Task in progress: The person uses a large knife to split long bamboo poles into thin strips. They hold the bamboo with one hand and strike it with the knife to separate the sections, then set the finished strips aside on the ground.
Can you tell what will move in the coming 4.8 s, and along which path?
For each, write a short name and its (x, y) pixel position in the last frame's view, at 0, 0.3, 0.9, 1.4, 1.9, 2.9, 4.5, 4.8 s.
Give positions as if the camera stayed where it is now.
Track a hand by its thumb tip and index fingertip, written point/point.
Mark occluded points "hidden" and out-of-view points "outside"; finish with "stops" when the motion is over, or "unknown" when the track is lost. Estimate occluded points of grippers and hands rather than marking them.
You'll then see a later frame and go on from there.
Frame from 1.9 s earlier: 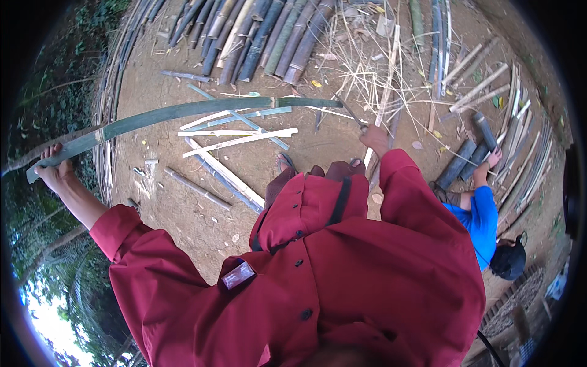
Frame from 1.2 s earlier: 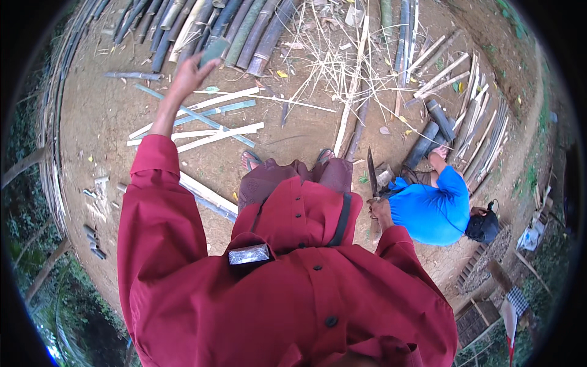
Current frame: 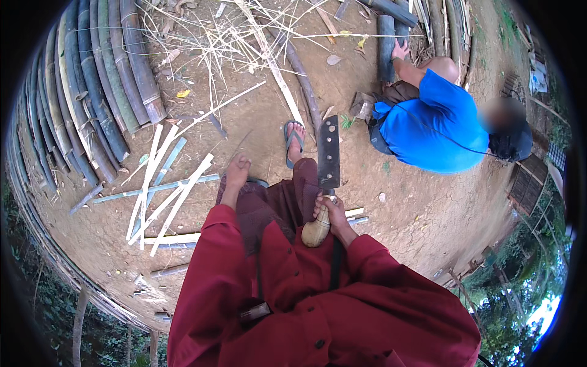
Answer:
large knife with holes in the blade: (328, 170) (330, 193) (354, 198) (348, 191) (360, 168) hidden (82, 207) (77, 240)
long bamboo strip with brown-stained inner face: (271, 57) (271, 57) (284, 78) (276, 73) (111, 54) (69, 254) (74, 195) (78, 221)
left hand: (249, 160)/(244, 152) (276, 134)/(276, 131) (303, 124)/(296, 123) (301, 134)/(298, 135) (23, 206)/(22, 190) unknown
right hand: (319, 198)/(319, 196) (322, 225)/(322, 220) (336, 233)/(336, 228) (334, 226)/(334, 221) (342, 209)/(341, 207) outside (207, 251)/(194, 213) (185, 254)/(175, 226)

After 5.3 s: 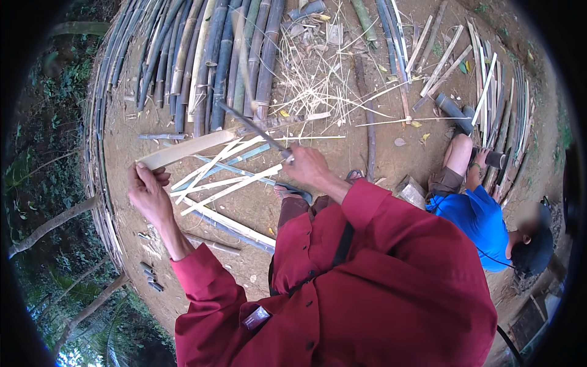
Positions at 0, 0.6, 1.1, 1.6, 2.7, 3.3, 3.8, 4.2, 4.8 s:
large knife with holes in the blade: (260, 133) (301, 120) (283, 121) (314, 120) (340, 123) (266, 143) (228, 146) (221, 149) (239, 130)
long bamboo strip with brown-stained inner face: (229, 135) (233, 122) (237, 122) (234, 134) hidden (232, 125) (235, 131) (240, 127) (226, 125)
left hand: (138, 159)/(150, 159) (123, 155)/(130, 151) (97, 159)/(108, 155) (88, 176)/(106, 173) unknown
right hand: (287, 162)/(291, 150) (308, 144)/(313, 138) (307, 141)/(310, 136) (320, 142)/(324, 137) (345, 141)/(349, 139) (283, 178)/(289, 170) (262, 185)/(267, 172) (273, 182)/(278, 171) (272, 172)/(275, 162)

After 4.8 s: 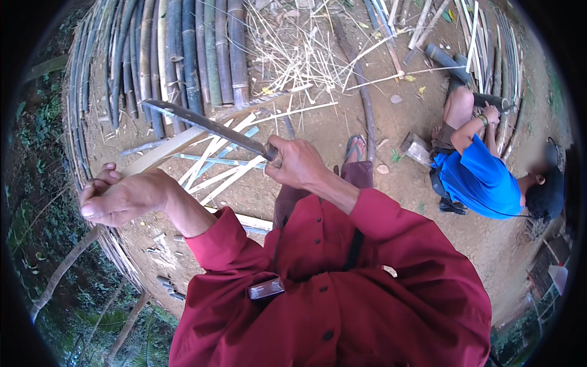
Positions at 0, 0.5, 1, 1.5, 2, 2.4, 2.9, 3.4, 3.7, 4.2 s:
large knife with holes in the blade: (218, 129) (227, 133) (245, 131) (288, 103) (261, 118) (301, 99) (318, 95) (313, 98) (231, 109) (250, 109)
long bamboo strip with brown-stained inner face: (197, 131) (191, 141) (206, 130) (202, 128) (200, 132) (186, 146) (188, 141) (190, 135) (193, 105) (198, 113)
left hand: (77, 223)/(96, 185) (86, 230)/(99, 195) (84, 220)/(96, 197) (70, 204)/(74, 194) (57, 205)/(58, 200) (43, 234)/(41, 226) unknown
right hand: (270, 170)/(270, 157) (280, 172)/(281, 156) (293, 157)/(293, 143) (307, 128)/(307, 122) (302, 132)/(299, 123) (317, 118)/(316, 112) (335, 109)/(337, 105) (320, 114)/(321, 112) (275, 150)/(277, 139) (287, 132)/(290, 124)

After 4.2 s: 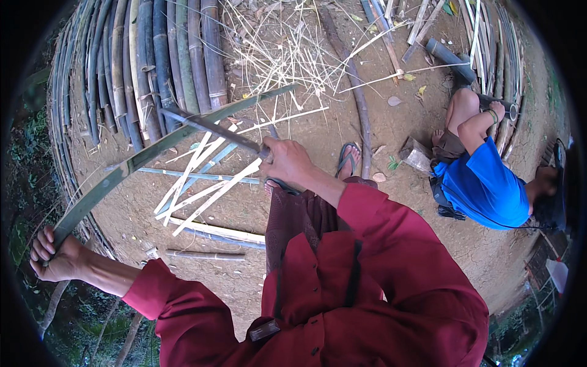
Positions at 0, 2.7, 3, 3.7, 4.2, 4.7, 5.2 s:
large knife with holes in the blade: (223, 133) (323, 97) (315, 108) (270, 116) (335, 99) (269, 41) (252, 150)
long bamboo strip with brown-stained inner face: (160, 147) hidden (186, 158) (195, 163) (280, 97) (105, 81) (173, 229)
right hand: (270, 160)/(273, 148) (334, 113)/(339, 112) (311, 121)/(315, 122) (242, 139)/(236, 134) (279, 106)/(273, 100) (214, 139)/(235, 113) (301, 198)/(302, 181)

